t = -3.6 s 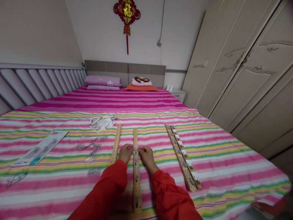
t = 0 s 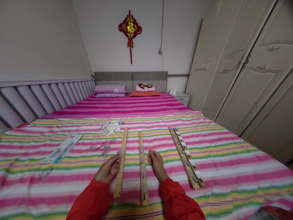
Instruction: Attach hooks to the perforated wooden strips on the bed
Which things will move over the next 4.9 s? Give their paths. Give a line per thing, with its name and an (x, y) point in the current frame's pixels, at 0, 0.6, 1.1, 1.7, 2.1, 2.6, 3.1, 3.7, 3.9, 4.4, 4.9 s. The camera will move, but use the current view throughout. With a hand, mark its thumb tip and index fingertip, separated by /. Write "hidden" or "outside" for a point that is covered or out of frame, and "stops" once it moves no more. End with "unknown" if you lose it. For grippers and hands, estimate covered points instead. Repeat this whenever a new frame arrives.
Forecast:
clear adhesive hook: (119, 155) (142, 149) (144, 146) (142, 141) (141, 142) stops
left hand: (119, 156)/(118, 156) (140, 149)/(143, 148) (145, 142)/(145, 140) (142, 141)/(140, 139) (141, 142)/(140, 141) (141, 143)/(140, 141) stops
right hand: (151, 150)/(149, 153) (152, 150)/(151, 148) (146, 147)/(146, 146) (144, 141)/(145, 140) (143, 142)/(144, 141) (143, 142)/(143, 142) (143, 143)/(141, 140) (144, 143)/(140, 143) (144, 143)/(142, 138) (143, 143)/(140, 139) (143, 144)/(140, 140)

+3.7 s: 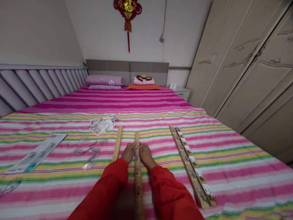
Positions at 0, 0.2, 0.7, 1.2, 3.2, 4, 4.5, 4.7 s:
clear adhesive hook: (87, 166) (87, 166) (87, 166) (87, 166) (89, 165) (96, 168) (101, 168) (101, 169)
left hand: (137, 146)/(139, 144) (136, 146)/(138, 142) (136, 146)/(138, 142) (135, 146)/(138, 142) (88, 168)/(85, 164) (90, 169)/(95, 160) (95, 173)/(97, 163) (96, 175)/(97, 166)
right hand: (140, 146)/(136, 144) (140, 145)/(138, 139) (140, 146)/(136, 141) (140, 147)/(136, 142) (148, 163)/(146, 162) (146, 161)/(145, 160) (108, 168)/(107, 165) (108, 170)/(107, 166)

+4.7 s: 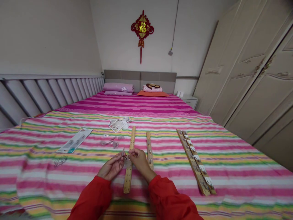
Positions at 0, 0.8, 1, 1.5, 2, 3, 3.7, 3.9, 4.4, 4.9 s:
clear adhesive hook: (124, 154) (116, 151) (115, 150) (133, 153) (145, 149) (149, 135) (149, 135) stops
clear adhesive hook: (128, 157) (125, 154) (119, 163) stops
left hand: (121, 158)/(122, 152) (114, 158)/(113, 152) (113, 156)/(112, 152) (125, 159)/(130, 157) (140, 151)/(140, 149) (150, 133)/(147, 133) (147, 134)/(147, 135) (148, 135)/(147, 136) (148, 135)/(147, 135) (149, 139)/(149, 135)
right hand: (129, 155)/(128, 153) (127, 149)/(126, 147) (124, 151)/(122, 150) (136, 147)/(136, 152) (148, 148)/(149, 148) (152, 134)/(151, 134) (151, 135)/(149, 135) (151, 135)/(149, 135) (151, 136)/(149, 134) (150, 137)/(146, 136)

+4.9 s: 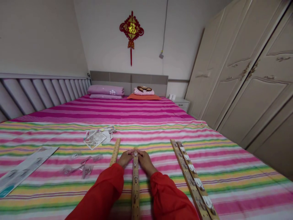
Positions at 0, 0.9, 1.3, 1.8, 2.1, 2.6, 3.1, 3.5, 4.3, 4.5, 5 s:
perforated wooden strip with clear hooks: (136, 183) (136, 183) (136, 183) (135, 191) (147, 188) (172, 183) (185, 192) (186, 195) (187, 205) stops
perforated wooden strip: (115, 154) (115, 154) (115, 154) (115, 154) (115, 154) (115, 154) (115, 154) (115, 154) (111, 185) (111, 188) (122, 199)
clear adhesive hook: (81, 214) (81, 214) (81, 214) (81, 214) (81, 214) (81, 214) (81, 214) (81, 214) (77, 217) (76, 217) outside
left hand: (137, 156)/(136, 150) (131, 196)/(132, 187) outside/(81, 213) (73, 204)/(78, 199) (72, 202)/(78, 197) (73, 201)/(79, 198) (73, 202)/(78, 198) (70, 206)/(77, 200) outside/(77, 211) outside/(78, 210) outside/(76, 214)

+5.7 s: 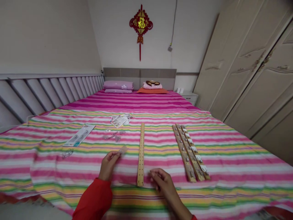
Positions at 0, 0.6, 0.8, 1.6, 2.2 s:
clear adhesive hook: (122, 150) (139, 165) (141, 166) (140, 174) (141, 174)
left hand: (120, 153)/(119, 154) (136, 169)/(135, 170) (140, 170)/(138, 172) (140, 171)/(138, 173) (140, 171)/(137, 174)
right hand: (152, 172)/(151, 173) (144, 169)/(144, 170) (144, 166)/(145, 169) (143, 171)/(145, 173) (142, 171)/(146, 173)

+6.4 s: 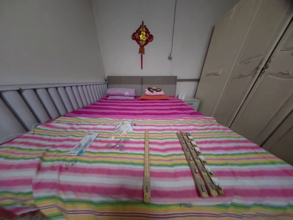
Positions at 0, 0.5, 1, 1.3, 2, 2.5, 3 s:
clear adhesive hook: (121, 147) (121, 147) (121, 146) (120, 147) (122, 154) (129, 157) (124, 155)

